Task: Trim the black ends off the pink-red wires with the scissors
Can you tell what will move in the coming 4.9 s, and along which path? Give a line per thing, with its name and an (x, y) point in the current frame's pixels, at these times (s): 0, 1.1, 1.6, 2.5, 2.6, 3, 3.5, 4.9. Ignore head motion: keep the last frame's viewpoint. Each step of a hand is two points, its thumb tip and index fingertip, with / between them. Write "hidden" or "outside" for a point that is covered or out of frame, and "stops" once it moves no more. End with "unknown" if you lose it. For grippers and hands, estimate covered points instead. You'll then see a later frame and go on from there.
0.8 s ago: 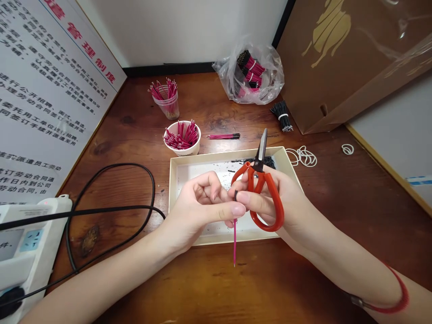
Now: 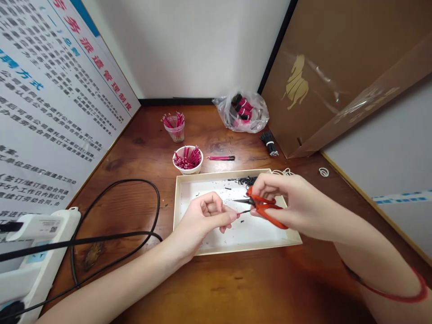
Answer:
red-handled scissors: (258, 205) (207, 138) (201, 133) (230, 150) (229, 150) (227, 151) (235, 168) (252, 213)
small bunch of black-tipped pink wires: hidden hidden hidden (211, 201) (210, 200) (211, 199) (212, 201) (201, 197)
left hand: (242, 212)/(218, 213) (230, 208)/(216, 206) (224, 196)/(217, 196) (222, 187)/(221, 189) (223, 188)/(222, 190) (224, 187)/(222, 190) (225, 189)/(223, 194) (223, 199)/(224, 199)
right hand: (253, 206)/(261, 201) (202, 146)/(207, 139) (194, 141)/(203, 133) (223, 148)/(227, 148) (222, 150)/(224, 149) (222, 155)/(225, 152) (217, 177)/(235, 163) (253, 218)/(251, 214)

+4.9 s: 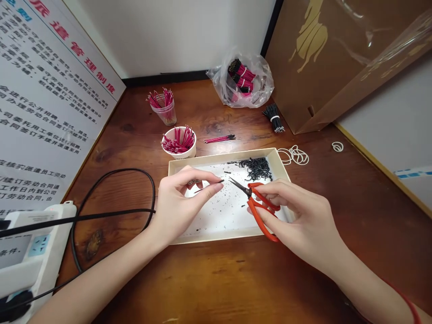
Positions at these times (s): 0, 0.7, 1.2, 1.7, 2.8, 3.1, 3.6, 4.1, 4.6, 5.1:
red-handled scissors: (254, 198) (250, 199) (251, 200) (251, 202) stops
right hand: (255, 203)/(252, 199) (253, 203)/(249, 203) (254, 202)/(252, 205) (249, 205)/(253, 209) (250, 205)/(254, 212) (249, 207)/(256, 213) (250, 206)/(255, 212) (250, 207)/(256, 215) (252, 205)/(254, 213) (250, 208)/(254, 211)

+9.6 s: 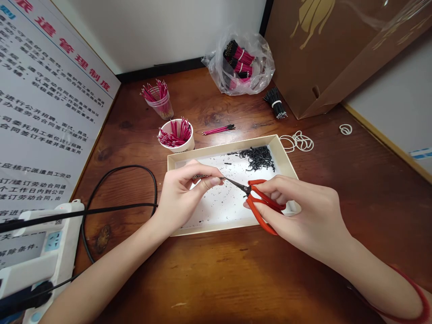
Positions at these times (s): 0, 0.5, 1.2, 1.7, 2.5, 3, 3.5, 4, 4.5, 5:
red-handled scissors: (252, 195) (252, 196) (252, 196) (252, 196) (251, 180) (263, 181) (254, 189) (249, 190) stops
small bunch of black-tipped pink wires: (196, 178) (197, 178) (197, 178) (197, 179) (185, 169) (189, 172) (194, 174) stops
left hand: (220, 176)/(224, 180) (221, 177)/(225, 180) (220, 176)/(225, 181) (221, 176)/(226, 181) (215, 167)/(210, 167) (220, 172)/(216, 172) (221, 174)/(223, 173) stops
right hand: (253, 196)/(259, 205) (250, 197)/(258, 203) (253, 196)/(259, 204) (251, 197)/(257, 201) (255, 182)/(264, 186) (259, 189)/(268, 180) (255, 193)/(255, 185) (252, 194)/(252, 188) stops

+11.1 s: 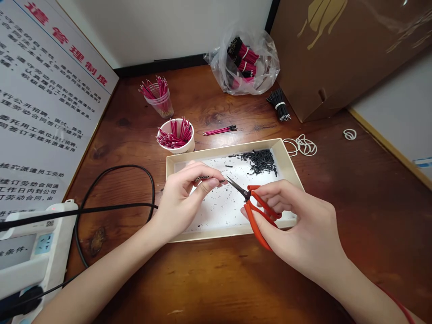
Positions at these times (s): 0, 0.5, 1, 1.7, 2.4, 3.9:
left hand: (219, 177)/(226, 183) (219, 179)/(227, 185) (218, 178)/(224, 188) (219, 178)/(225, 187) (219, 178)/(225, 188) (226, 182)/(225, 186)

